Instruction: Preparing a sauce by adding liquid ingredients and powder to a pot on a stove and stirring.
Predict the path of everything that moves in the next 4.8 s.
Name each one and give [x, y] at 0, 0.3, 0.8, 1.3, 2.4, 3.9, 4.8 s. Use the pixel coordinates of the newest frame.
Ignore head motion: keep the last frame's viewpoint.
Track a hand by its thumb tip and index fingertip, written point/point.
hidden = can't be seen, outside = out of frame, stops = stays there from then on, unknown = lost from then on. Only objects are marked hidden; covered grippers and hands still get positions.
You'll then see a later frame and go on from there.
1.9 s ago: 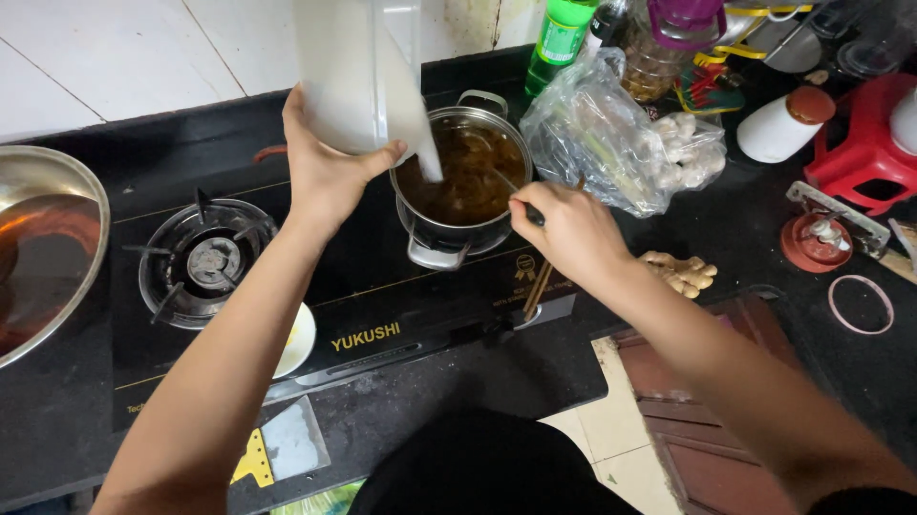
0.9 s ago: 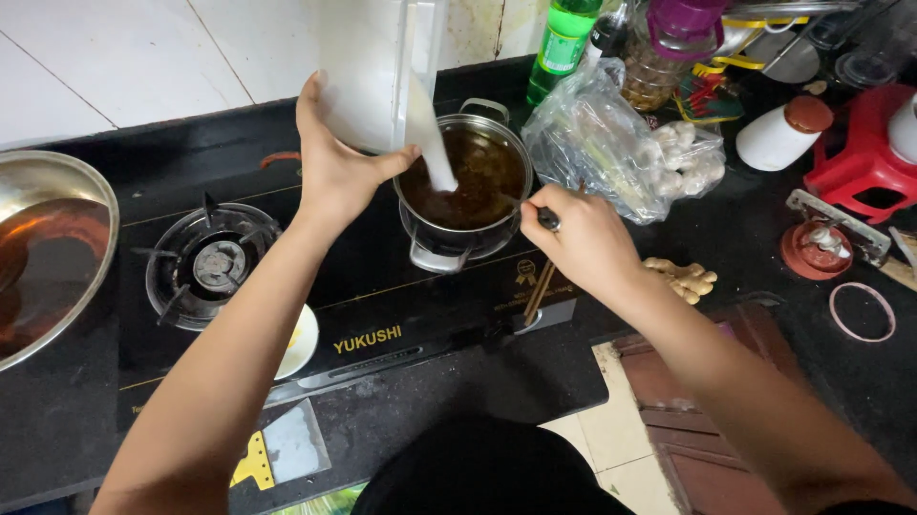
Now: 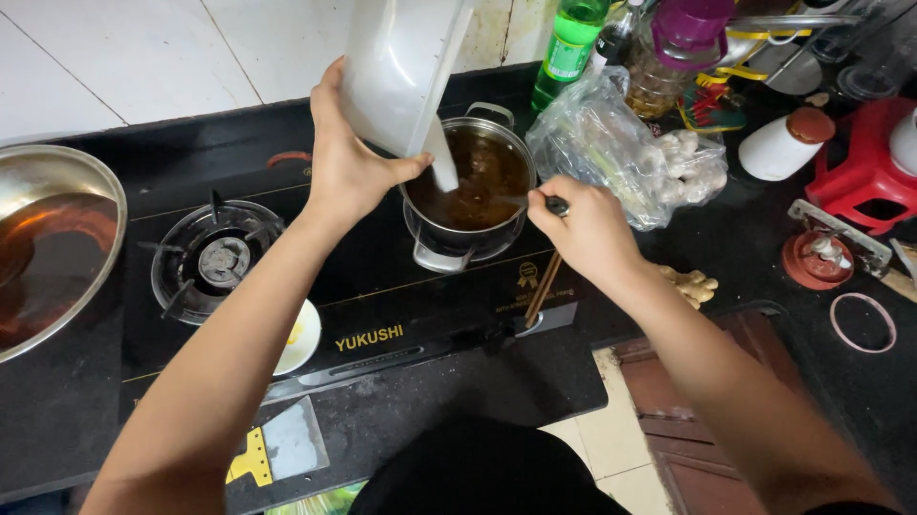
clear plastic container: [401, 72] [423, 70] [456, 68] [388, 100] [56, 382] [113, 389] [113, 389]
metal ladle with black handle: [519, 199] [515, 214] [505, 198] [515, 212] [501, 191] [492, 221] [519, 195]
left hand: [428, 161]/[337, 59] [433, 164]/[352, 50] [431, 172]/[375, 47] [428, 174]/[335, 116] [69, 447]/[104, 404] [122, 468]/[55, 503] [291, 384]/[250, 367]
right hand: [530, 197]/[539, 193] [528, 205]/[534, 209] [518, 206]/[525, 201] [532, 201]/[529, 205] [531, 232]/[537, 218] [518, 188]/[520, 209] [527, 167]/[545, 179]

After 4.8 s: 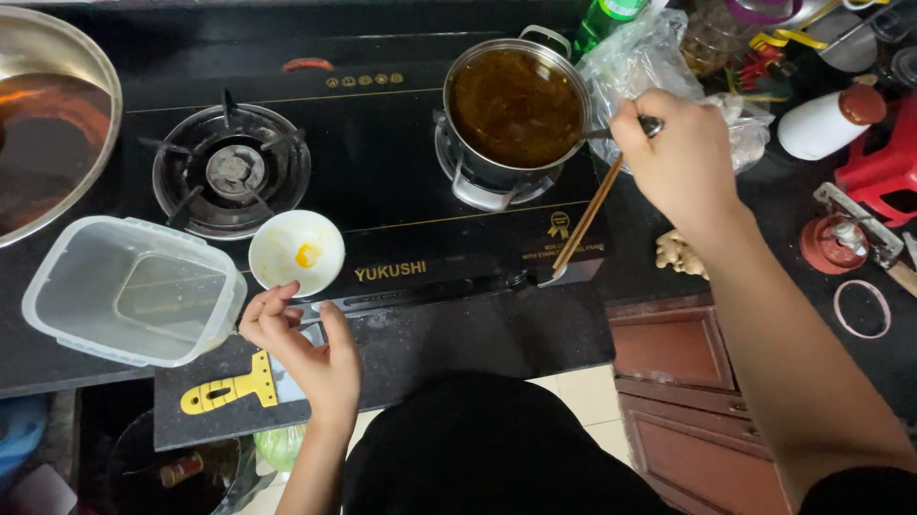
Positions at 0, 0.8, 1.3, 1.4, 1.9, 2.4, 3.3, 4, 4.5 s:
metal ladle with black handle: [599, 134] [569, 108] [573, 135] [556, 126] [591, 117] [552, 121] [552, 121] [555, 142] [590, 130]
left hand: [328, 307]/[289, 284] [332, 299]/[302, 276] [318, 307]/[286, 281] [318, 306]/[286, 282] [312, 307]/[280, 283] [320, 304]/[289, 277] [330, 300]/[296, 273] [336, 303]/[306, 273] [335, 305]/[305, 278]
right hand: [618, 104]/[630, 121] [589, 85]/[593, 97] [604, 103]/[589, 117] [586, 96]/[573, 115] [624, 76]/[619, 104] [570, 96]/[564, 115] [571, 101]/[566, 113] [581, 117]/[571, 131] [616, 116]/[612, 128]

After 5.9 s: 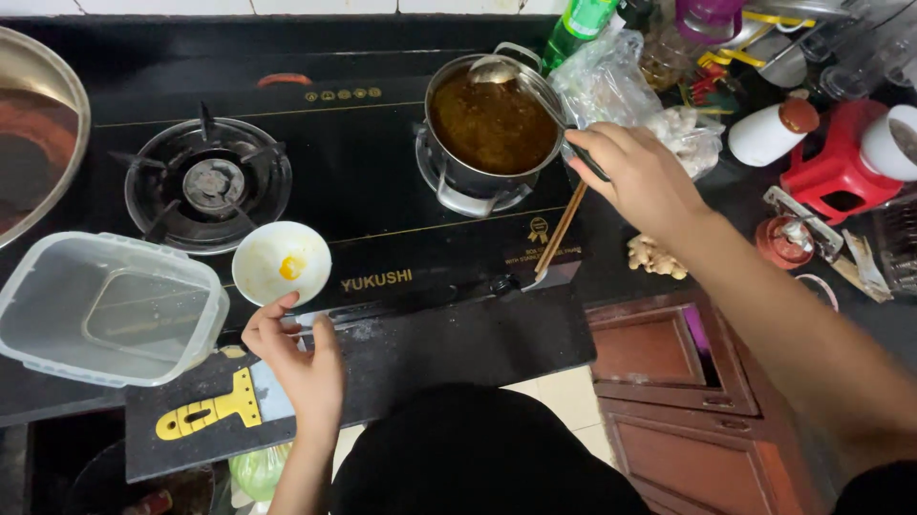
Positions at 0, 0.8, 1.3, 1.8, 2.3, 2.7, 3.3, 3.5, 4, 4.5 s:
metal ladle with black handle: [542, 104] [561, 158] [525, 124] [508, 122] [499, 127] [498, 125] [545, 160] [582, 168] [553, 155] [531, 159]
left hand: [325, 320]/[292, 297] [325, 329]/[301, 304] [312, 337]/[283, 315] [313, 338]/[284, 318] [316, 337]/[288, 316] [318, 336]/[288, 317] [321, 334]/[292, 313] [328, 333]/[302, 311] [328, 324]/[302, 296] [309, 318]/[282, 288]
right hand: [576, 161]/[578, 131] [590, 157]/[596, 149] [548, 167]/[545, 143] [527, 194]/[522, 172] [525, 213]/[520, 195] [529, 219]/[520, 200] [588, 258]/[574, 237] [604, 258]/[615, 219] [559, 216]/[573, 194] [509, 169]/[535, 161]

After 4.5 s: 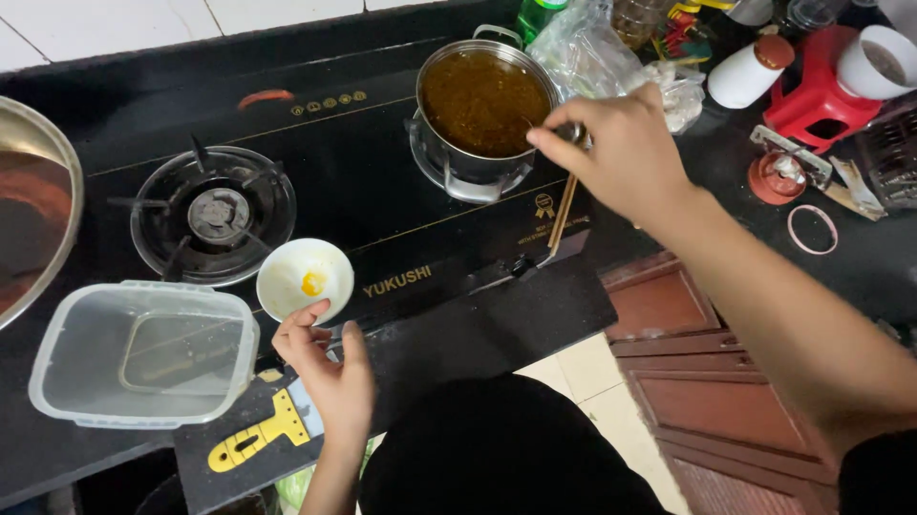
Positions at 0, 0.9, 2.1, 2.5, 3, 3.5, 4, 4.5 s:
metal ladle with black handle: [553, 132] [520, 77] [515, 87] [546, 66] [553, 100] [509, 89] [566, 97] [527, 106]
left hand: [354, 328]/[324, 304] [357, 330]/[326, 305] [372, 327]/[344, 298] [377, 321]/[350, 293] [371, 309]/[345, 281] [366, 308]/[339, 279] [376, 304]/[352, 274] [368, 311]/[340, 284]
right hand: [534, 145]/[556, 133] [534, 24]/[540, 45] [525, 32]/[524, 55] [539, 34]/[550, 42] [559, 36]/[560, 68] [521, 51]/[520, 71] [569, 70]/[582, 85] [526, 64]/[527, 86]

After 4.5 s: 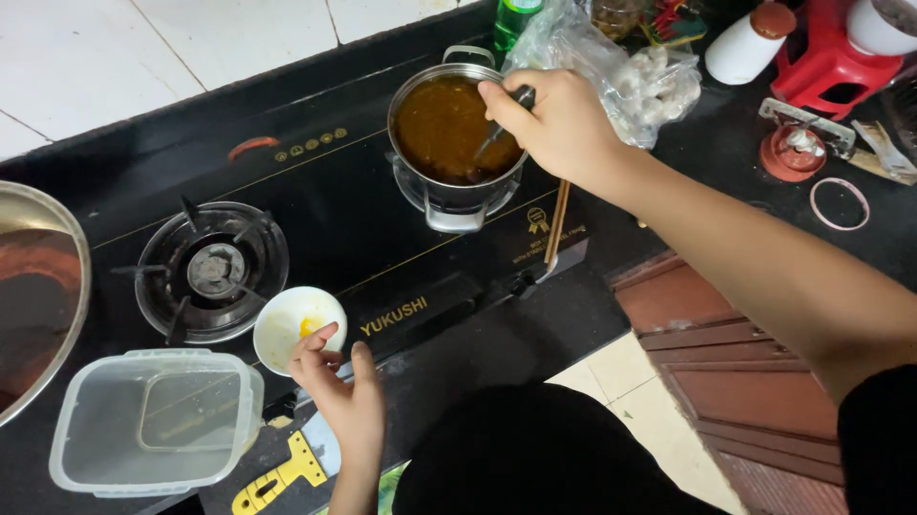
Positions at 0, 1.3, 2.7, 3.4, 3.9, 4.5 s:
metal ladle with black handle: [494, 132] [491, 119] [562, 95] [545, 89] [536, 141] [555, 115]
left hand: [364, 350]/[332, 328] [364, 351]/[333, 326] [376, 340]/[348, 315] [375, 342]/[345, 316] [372, 344]/[343, 318] [377, 344]/[351, 316]
right hand: [485, 92]/[494, 111] [493, 90]/[498, 104] [619, 104]/[609, 107] [572, 147]/[576, 133] [563, 158]/[565, 150] [630, 118]/[615, 123]

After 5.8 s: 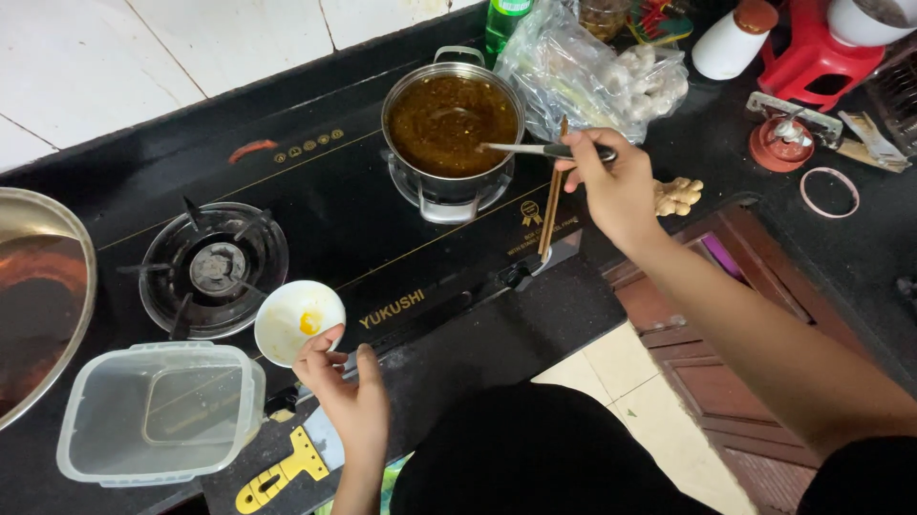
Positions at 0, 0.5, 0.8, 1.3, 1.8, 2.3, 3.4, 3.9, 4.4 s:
metal ladle with black handle: [521, 149] [531, 102] [545, 74] [526, 117] [526, 141] [542, 84] [544, 92] [533, 121] [514, 72]
left hand: [368, 351]/[338, 327] [370, 351]/[339, 327] [370, 351]/[342, 326] [370, 351]/[340, 327] [369, 352]/[341, 327] [371, 353]/[342, 330] [373, 354]/[344, 329] [373, 360]/[345, 338] [375, 369]/[345, 351]
right hand: [573, 139]/[566, 145] [594, 124]/[587, 123] [591, 128]/[594, 125] [542, 179]/[549, 167] [590, 140]/[579, 144] [596, 138]/[598, 131] [573, 187]/[581, 173] [582, 172]/[583, 165] [586, 152]/[576, 144]

